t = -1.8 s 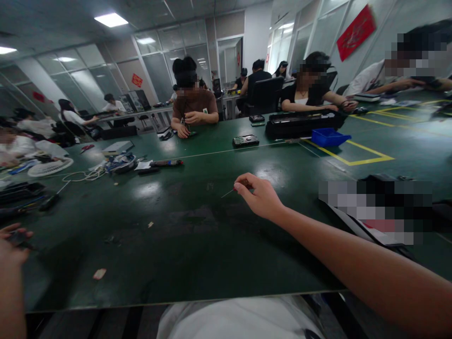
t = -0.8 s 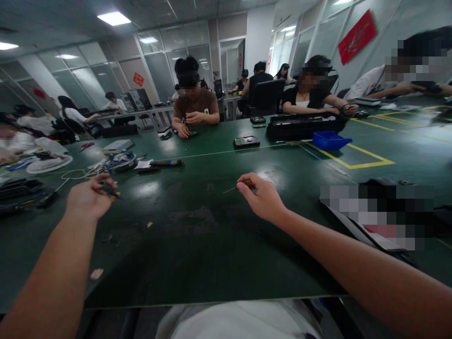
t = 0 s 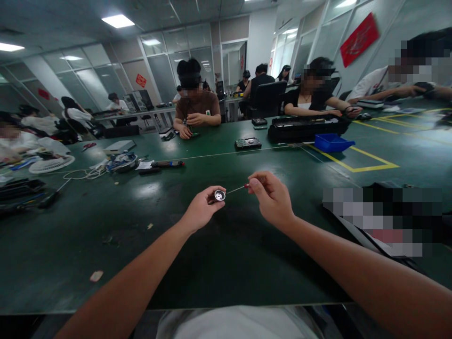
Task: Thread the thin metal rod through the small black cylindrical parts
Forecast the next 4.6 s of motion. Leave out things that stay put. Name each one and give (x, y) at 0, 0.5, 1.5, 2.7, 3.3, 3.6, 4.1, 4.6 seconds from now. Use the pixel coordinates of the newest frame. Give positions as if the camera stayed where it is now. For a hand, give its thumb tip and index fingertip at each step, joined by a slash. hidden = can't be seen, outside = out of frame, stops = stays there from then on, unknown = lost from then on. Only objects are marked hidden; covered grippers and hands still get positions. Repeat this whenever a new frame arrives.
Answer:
thin metal rod with red handle: (242, 187) (236, 191) (234, 194) stops
right hand: (250, 181)/(247, 182) (242, 187)/(241, 188) (240, 189)/(235, 188) (240, 190)/(235, 181) (240, 188)/(234, 186) (239, 191)/(234, 182) (239, 189)/(235, 184) (240, 187)/(235, 186)

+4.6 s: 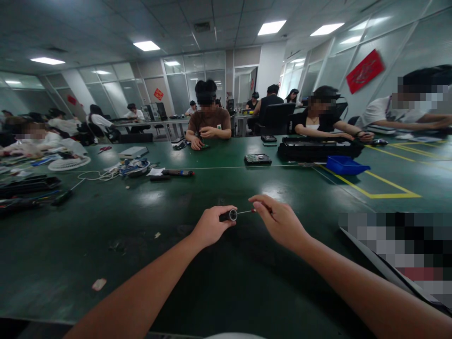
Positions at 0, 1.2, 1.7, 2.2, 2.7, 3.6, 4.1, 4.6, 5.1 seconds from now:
black cylindrical part with silver rim: (230, 216) (227, 214) (226, 213) (226, 213) (226, 213) (226, 216) (224, 210) stops
left hand: (234, 222)/(238, 209) (232, 221)/(235, 209) (231, 220)/(235, 208) (231, 219)/(234, 207) (229, 218)/(234, 208) (230, 222)/(235, 210) (228, 215)/(230, 203) (230, 210)/(226, 204) (236, 223)/(236, 217)
right hand: (255, 203)/(249, 202) (257, 203)/(253, 205) (254, 204)/(249, 204) (253, 204)/(251, 201) (260, 195)/(257, 200) (255, 204)/(252, 205) (257, 202)/(254, 203) stops

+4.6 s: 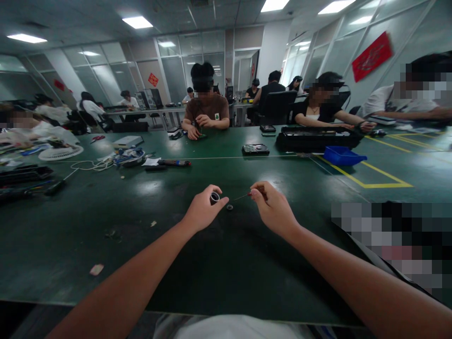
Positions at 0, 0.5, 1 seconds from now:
black cylindrical part with silver rim: (215, 198) (218, 198) (222, 206)
left hand: (225, 199)/(221, 193) (232, 212)/(232, 207) (227, 210)/(224, 208)

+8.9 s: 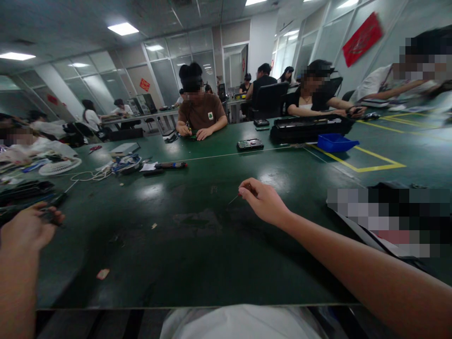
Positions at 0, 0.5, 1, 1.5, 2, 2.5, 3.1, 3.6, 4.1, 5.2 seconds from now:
thin metal rod with red handle: (236, 197) (238, 195) (243, 190) (235, 195) stops
black cylindrical part with silver rim: (49, 216) (168, 185) (217, 202) stops
left hand: (52, 210)/(49, 206) (169, 183)/(173, 175) (220, 209)/(221, 193) stops
right hand: (241, 189)/(239, 191) (243, 189)/(241, 191) (250, 181)/(247, 185) (242, 190)/(239, 189) (241, 191)/(236, 188) (240, 187)/(240, 192) (239, 192)/(235, 196) (239, 194)/(232, 192) (238, 198)/(232, 192) (239, 196)/(238, 195)

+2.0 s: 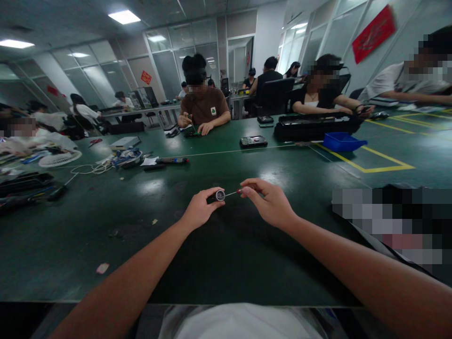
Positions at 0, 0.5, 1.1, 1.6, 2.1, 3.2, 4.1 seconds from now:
right hand: (245, 189)/(240, 186) (244, 185)/(243, 190) (243, 190)/(238, 193) (243, 192)/(235, 190) (241, 196)/(235, 190) (243, 194)/(241, 193) (253, 176)/(250, 182)

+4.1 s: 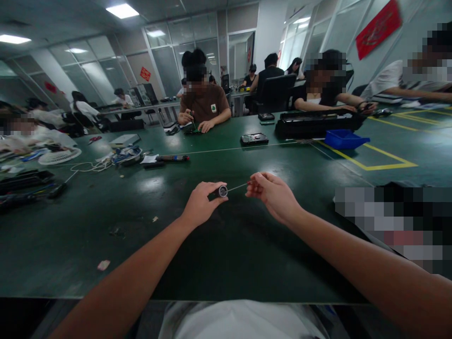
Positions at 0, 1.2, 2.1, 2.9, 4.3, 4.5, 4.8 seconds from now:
right hand: (254, 173)/(250, 179) (248, 182)/(245, 183) (245, 186)/(240, 186) (246, 185)/(240, 183) (252, 176)/(249, 182) (249, 180)/(247, 184) (248, 182)/(246, 185)

